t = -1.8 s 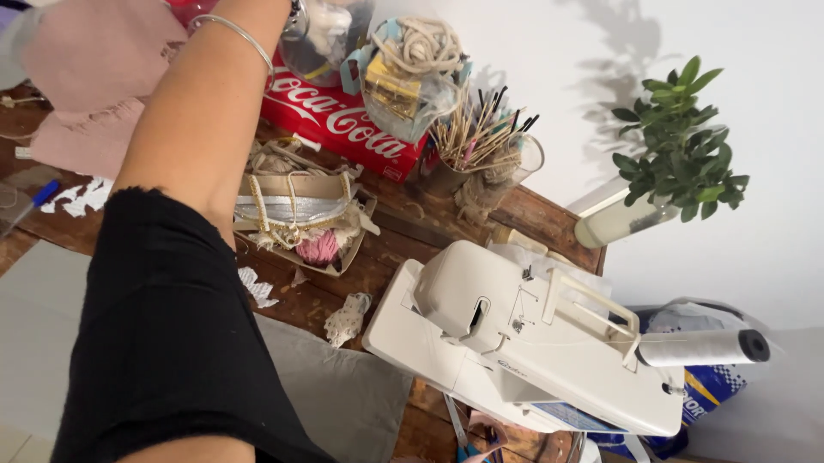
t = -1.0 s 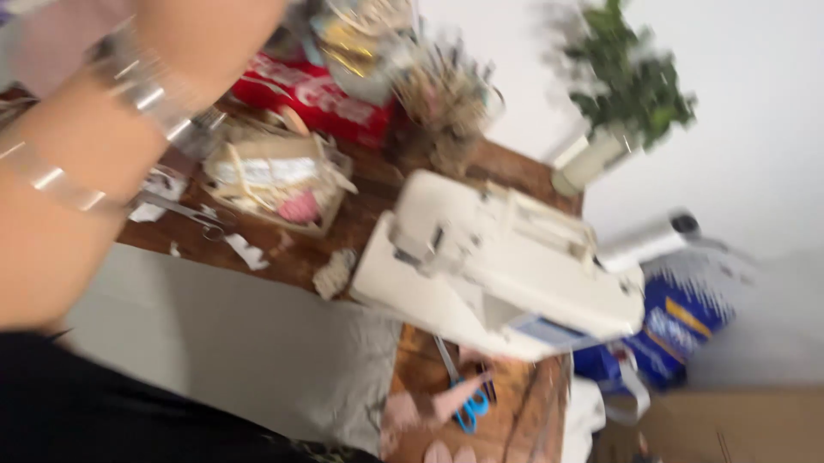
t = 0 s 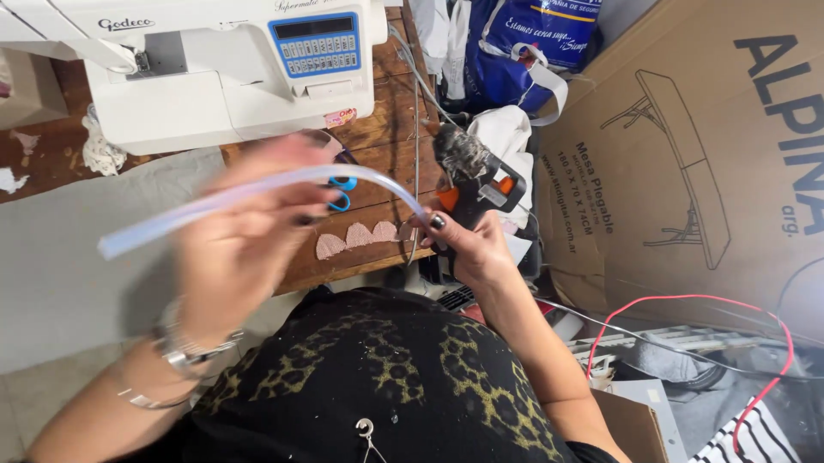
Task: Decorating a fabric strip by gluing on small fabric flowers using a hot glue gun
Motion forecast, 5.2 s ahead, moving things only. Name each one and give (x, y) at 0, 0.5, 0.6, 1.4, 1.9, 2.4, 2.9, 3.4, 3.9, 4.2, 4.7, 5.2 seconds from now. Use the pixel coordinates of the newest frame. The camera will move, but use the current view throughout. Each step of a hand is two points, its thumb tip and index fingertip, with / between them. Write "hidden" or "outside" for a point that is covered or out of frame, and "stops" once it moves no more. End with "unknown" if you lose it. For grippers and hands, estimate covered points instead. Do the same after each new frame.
black hot glue gun: (478, 177) (410, 207) (410, 209) (406, 210) (437, 191) (478, 184) (478, 186) (473, 189) (462, 198) (429, 195) (414, 207) (455, 221)
long translucent glue stick: (264, 185) (211, 280) (256, 292) (400, 355) (515, 276) (579, 259) (570, 264) (560, 246) (547, 267) (531, 281) (533, 290) (501, 337)
left hand: (303, 216)/(315, 202) (376, 220)/(389, 217) (399, 219)/(414, 218) (416, 234)/(428, 235) (439, 171)/(461, 153) (273, 166)/(277, 146) (259, 191)/(261, 174) (276, 199)/(280, 185) (291, 204)/(297, 191) (444, 271)/(477, 251) (484, 251)/(476, 254) (470, 312)/(480, 294)
right hand: (435, 226)/(425, 226) (404, 243)/(417, 213) (404, 243)/(424, 222) (402, 244)/(419, 219) (410, 203)/(414, 205) (461, 203)/(450, 217) (459, 203)/(454, 233) (460, 210)/(444, 216) (441, 215)/(433, 235) (425, 225)/(416, 239) (476, 257)/(484, 249) (434, 239)/(447, 233)

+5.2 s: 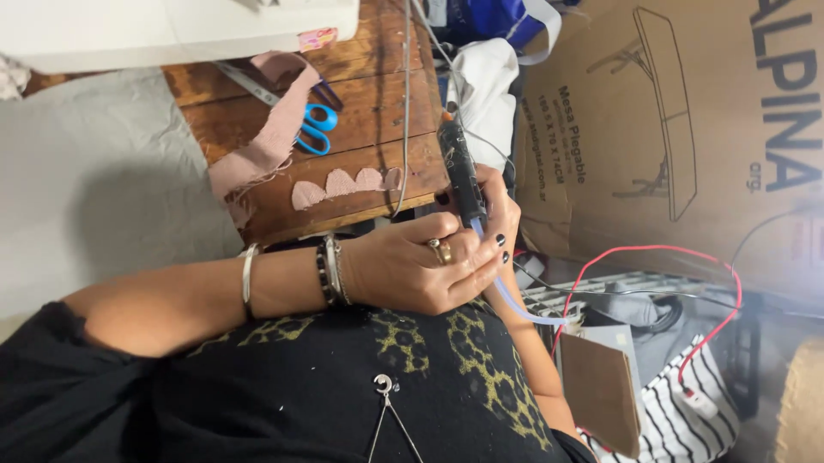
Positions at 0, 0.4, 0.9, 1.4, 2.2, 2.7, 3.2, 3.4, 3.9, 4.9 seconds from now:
black hot glue gun: (460, 174) (452, 173) (441, 221) (413, 205) (405, 187) (354, 206) (351, 211) (347, 208) (352, 207) (381, 190)
long translucent glue stick: (511, 301) (515, 308) (556, 202) (534, 155) (517, 202) (453, 200) (444, 199) (436, 196) (441, 198) (473, 151)
left hand: (485, 278)/(495, 258) (477, 273)/(481, 256) (458, 205)/(461, 202) (462, 172)/(465, 179) (326, 151)/(334, 136) (274, 222)/(286, 203) (257, 216)/(268, 201) (254, 213)/(263, 201) (251, 210)/(260, 201) (410, 169)/(405, 170)
right hand: (435, 193)/(451, 186) (411, 232)/(420, 222) (419, 238)/(422, 228) (404, 218)/(409, 235) (402, 207)/(394, 214) (340, 218)/(351, 215) (339, 227)/(358, 220) (333, 222)/(354, 218) (341, 221)/(360, 214) (358, 209)/(380, 225)

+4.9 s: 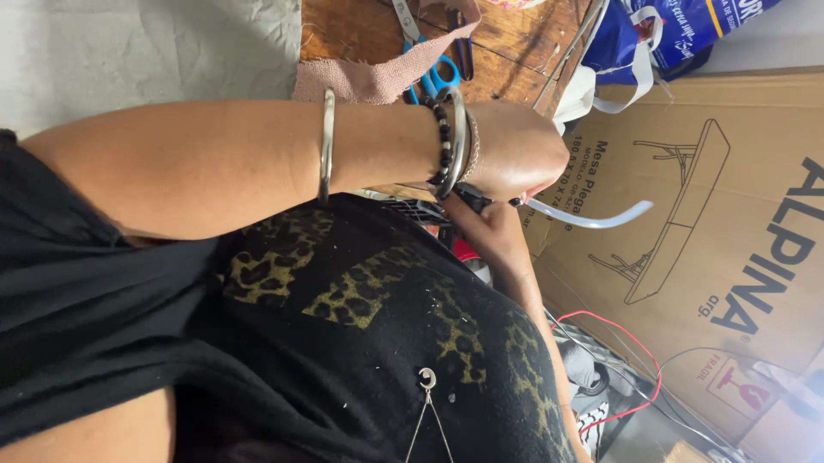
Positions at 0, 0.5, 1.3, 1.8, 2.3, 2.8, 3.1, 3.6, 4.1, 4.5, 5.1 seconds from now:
black hot glue gun: (471, 197) (471, 198) (476, 184) (452, 189) (440, 188) (434, 184) (432, 186) (439, 185) (444, 188) (440, 193) (506, 215)
long translucent glue stick: (592, 223) (660, 175) (633, 226) (614, 218) (605, 209) (600, 204) (600, 202) (603, 211) (604, 219) (606, 224) (652, 251)
left hand: (516, 197)/(515, 198) (513, 196)/(514, 187) (406, 129)/(419, 125) (345, 177)/(367, 164) (342, 176)/(358, 165) (341, 175)/(359, 163) (341, 173)/(358, 163) (339, 171)/(358, 161) (340, 171)/(358, 162) (335, 172)/(357, 161) (401, 184)/(409, 176)
right hand: (441, 205)/(447, 227) (433, 192)/(436, 200) (470, 202)/(454, 204) (443, 202)/(433, 213) (426, 203)/(420, 216) (425, 197)/(420, 215) (421, 196)/(421, 213) (421, 208)/(428, 219) (428, 205)/(437, 210) (425, 208)/(438, 207) (506, 229)/(467, 227)

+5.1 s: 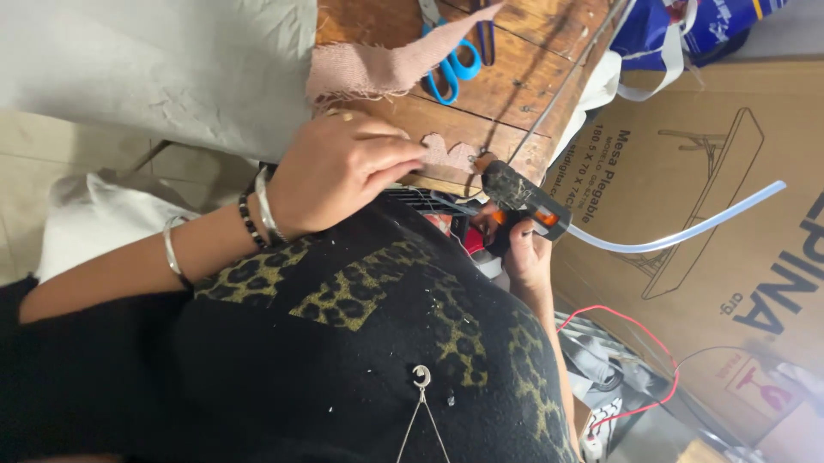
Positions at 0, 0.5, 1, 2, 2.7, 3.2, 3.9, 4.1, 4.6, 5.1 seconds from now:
black hot glue gun: (523, 199) (507, 225) (426, 201) (430, 211) (434, 207) (426, 209) (437, 211) (422, 215) (441, 212) (429, 211)
long translucent glue stick: (680, 238) (630, 318) (550, 315) (524, 357) (546, 341) (551, 324) (543, 355) (540, 349) (547, 302) (533, 290)
small scalloped pink fabric strip: (438, 153) (437, 152) (437, 152) (455, 158) (445, 160) (445, 159) (440, 158) (435, 159) (428, 160) (429, 155)
left hand: (413, 165)/(422, 157) (400, 143)/(413, 133) (372, 129)/(390, 136) (381, 130)/(370, 143) (381, 137)/(377, 148) (378, 137)/(375, 149) (374, 138)/(365, 150) (365, 140)/(360, 153) (355, 144)/(344, 158) (382, 130)/(363, 142)
right hand: (522, 213)/(481, 211) (491, 239)/(502, 223) (448, 210)/(439, 190) (430, 237)/(451, 196) (434, 224)/(449, 200) (411, 248)/(438, 206) (410, 254)/(450, 197) (433, 220)/(436, 209) (429, 220)/(446, 207) (418, 213)/(431, 222)

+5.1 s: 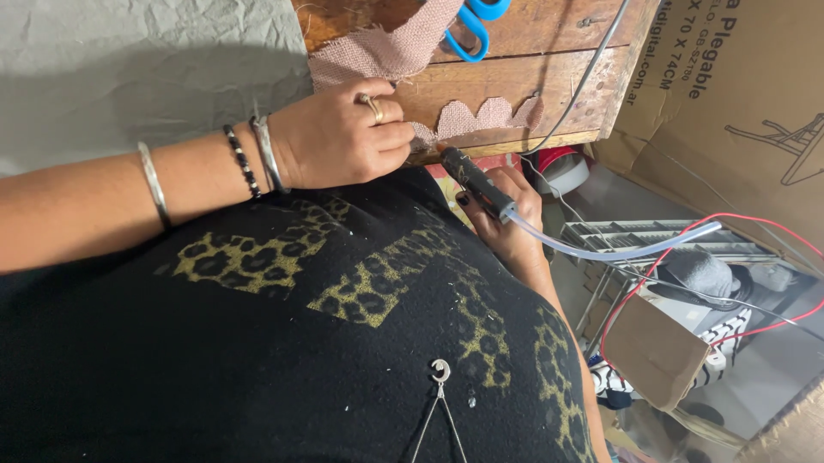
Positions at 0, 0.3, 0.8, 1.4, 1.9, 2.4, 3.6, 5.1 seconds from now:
black hot glue gun: (478, 185) (471, 183) (468, 184) (487, 177) (487, 172) (494, 166) (489, 181) (514, 168)
long translucent glue stick: (615, 256) (613, 256) (610, 257) (621, 263) (620, 258) (617, 254) (597, 326) (615, 317)
left hand: (399, 128)/(383, 146) (409, 128)/(384, 143) (385, 164)/(382, 155) (374, 158)/(377, 157) (399, 168)/(383, 163) (427, 128)/(423, 113) (425, 152)/(424, 111) (413, 166)/(417, 109)
right hand: (465, 192)/(482, 196) (462, 188)/(482, 197) (457, 194)/(477, 193) (476, 183)/(499, 198) (476, 179)/(493, 182) (482, 172)/(499, 180) (509, 186)/(516, 187) (551, 170)/(546, 174)

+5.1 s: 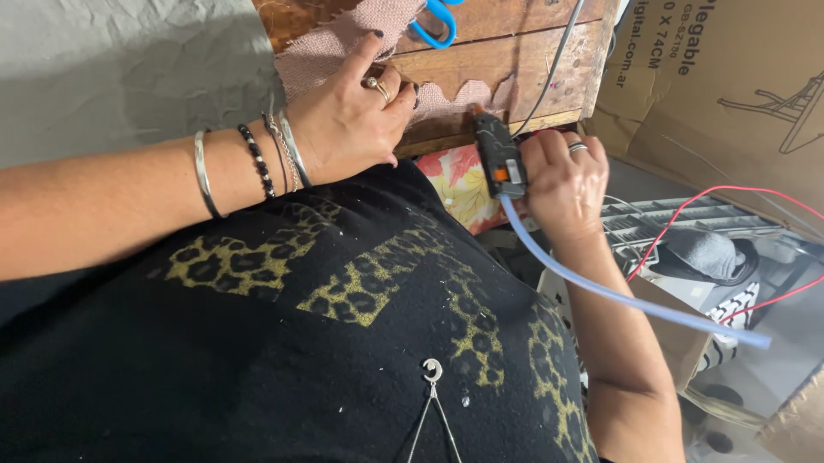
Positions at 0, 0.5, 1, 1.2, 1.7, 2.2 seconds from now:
black hot glue gun: (500, 156) (587, 158) (601, 8) (603, 5) (591, 26) (591, 26)
long translucent glue stick: (614, 297) (632, 292) (576, 153) (575, 151) (550, 114) (550, 114)
small scalloped pink fabric strip: (444, 102) (445, 105) (439, 113) (439, 113) (395, 121) (388, 120)
left hand: (398, 161)/(397, 104) (401, 154)/(402, 97) (379, 149)/(381, 120) (365, 157)/(360, 132) (362, 135)/(363, 113) (360, 124)/(365, 116)
right hand: (537, 154)/(533, 159) (573, 169)/(593, 146) (626, 61)/outside (641, 63)/outside (408, 106)/(390, 102) (382, 126)/(376, 123)

